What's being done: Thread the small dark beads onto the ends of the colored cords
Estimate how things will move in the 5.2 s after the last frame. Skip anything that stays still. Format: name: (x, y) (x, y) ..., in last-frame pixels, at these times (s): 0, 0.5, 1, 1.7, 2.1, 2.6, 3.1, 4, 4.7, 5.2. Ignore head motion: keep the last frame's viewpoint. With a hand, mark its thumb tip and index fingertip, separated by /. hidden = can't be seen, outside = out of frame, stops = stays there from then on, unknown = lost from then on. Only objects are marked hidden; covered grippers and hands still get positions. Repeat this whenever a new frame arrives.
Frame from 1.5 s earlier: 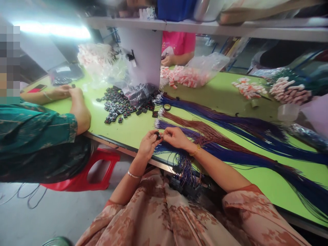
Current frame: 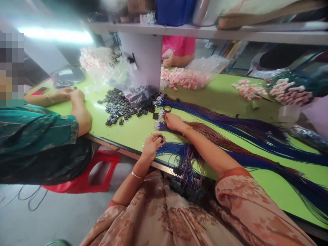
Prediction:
small black bead: (121, 122) (121, 122) (121, 122) (121, 122) (121, 122) (125, 126) (128, 130) (149, 137) (153, 140) (155, 138)
left hand: (163, 138)/(161, 135) (162, 137)/(160, 134) (161, 138)/(160, 135) (166, 140)/(163, 138) (204, 201)/(216, 200) (123, 123)/(125, 121) (129, 132)/(130, 127) (149, 137)/(151, 132) (154, 140)/(152, 136) (156, 139)/(153, 136)
right hand: (167, 120)/(166, 120) (165, 131)/(166, 134) (166, 138)/(168, 141) (168, 141)/(170, 144) (166, 143)/(166, 143) (165, 142)/(165, 143) (167, 137)/(167, 139) (158, 139)/(159, 140) (158, 144)/(158, 145) (160, 141)/(159, 143)

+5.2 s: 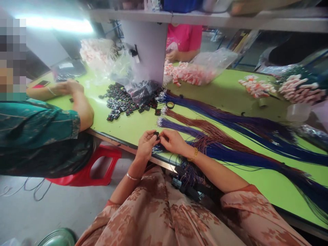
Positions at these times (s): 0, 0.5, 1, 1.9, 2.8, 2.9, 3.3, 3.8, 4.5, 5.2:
right hand: (161, 138)/(161, 140) (172, 125)/(172, 125) (173, 124)/(173, 125) (163, 122)/(163, 124) (164, 135)/(167, 140) (164, 135)/(167, 140) (165, 136)/(165, 139) (172, 121)/(171, 124) (172, 109)/(171, 111) (168, 136)/(170, 137)

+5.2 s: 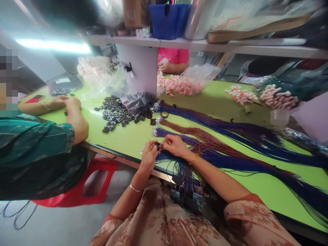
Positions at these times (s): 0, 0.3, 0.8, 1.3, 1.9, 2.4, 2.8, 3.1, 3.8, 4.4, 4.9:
small black bead: hidden hidden hidden hidden hidden hidden (131, 136) (131, 137) (146, 142) (151, 144) (153, 146)
left hand: (158, 145)/(156, 142) (158, 145)/(156, 143) (158, 145)/(156, 143) (160, 147)/(157, 144) (198, 199)/(215, 196) (114, 130)/(107, 123) (134, 138)/(132, 126) (131, 139)/(134, 135) (145, 144)/(143, 138) (152, 145)/(150, 139) (153, 147)/(153, 141)
right hand: (165, 145)/(166, 147) (165, 146)/(166, 147) (164, 146)/(164, 147) (163, 148)/(163, 148) (165, 144)/(165, 146) (162, 146)/(162, 146) (163, 143)/(162, 145) (163, 140)/(162, 141) (154, 144)/(155, 145) (160, 148)/(160, 149) (160, 149)/(161, 150)

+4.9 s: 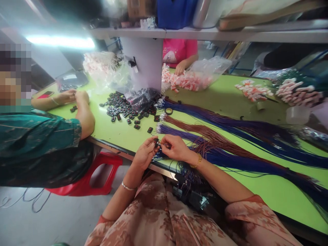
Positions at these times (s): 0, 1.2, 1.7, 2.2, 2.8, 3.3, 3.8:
small black bead: (156, 143) (156, 141) (158, 142) (159, 143) (161, 143) (165, 142) (164, 141)
left hand: (156, 144)/(156, 137) (157, 141)/(155, 138) (157, 139)/(157, 137) (158, 140)/(160, 135) (163, 142)/(162, 138) (167, 139)/(165, 135) (166, 139)/(166, 136)
right hand: (163, 146)/(164, 147) (175, 132)/(174, 133) (164, 131)/(164, 133) (165, 144)/(166, 145) (164, 146)/(166, 149) (168, 144)/(169, 147) (178, 119)/(179, 121)

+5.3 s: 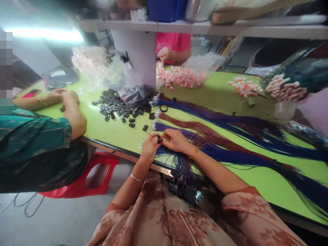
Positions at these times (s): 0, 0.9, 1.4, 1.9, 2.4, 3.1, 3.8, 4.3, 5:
small black bead: (145, 128) (145, 128) (144, 127) (135, 133) (149, 138) stops
left hand: (159, 137)/(158, 135) (206, 201)/(215, 197) (146, 128)/(146, 125) (137, 135)/(138, 134) (148, 138)/(148, 135) (152, 140)/(152, 137) (153, 140)/(151, 140) (152, 140)/(150, 139) (151, 137)/(151, 135)
right hand: (163, 139)/(164, 140) (161, 138)/(162, 140) (159, 132)/(159, 134) (154, 127)/(154, 128) (158, 139)/(159, 142) (158, 143)/(159, 145) (166, 125)/(165, 126) (168, 124)/(167, 125) (158, 139)/(159, 140)

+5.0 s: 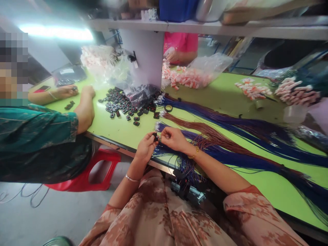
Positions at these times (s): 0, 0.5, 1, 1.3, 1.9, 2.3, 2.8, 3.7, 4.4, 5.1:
small black bead: (155, 137) (156, 137) (158, 138) (161, 137) (162, 137) (162, 137) (161, 136) (163, 138) hidden hidden
left hand: (155, 136)/(155, 133) (156, 136)/(154, 134) (160, 137)/(157, 136) (163, 136)/(160, 134) (163, 136)/(161, 135) (163, 136)/(161, 135) (161, 136)/(159, 133) (164, 137)/(161, 135) (194, 183)/(199, 177) (141, 131)/(139, 121)
right hand: (162, 138)/(163, 139) (161, 139)/(162, 140) (163, 139)/(163, 141) (164, 138)/(165, 140) (177, 116)/(177, 115) (164, 113)/(165, 115) (168, 136)/(168, 138) (166, 139)/(166, 141) (162, 140)/(162, 141) (159, 133)/(159, 135)

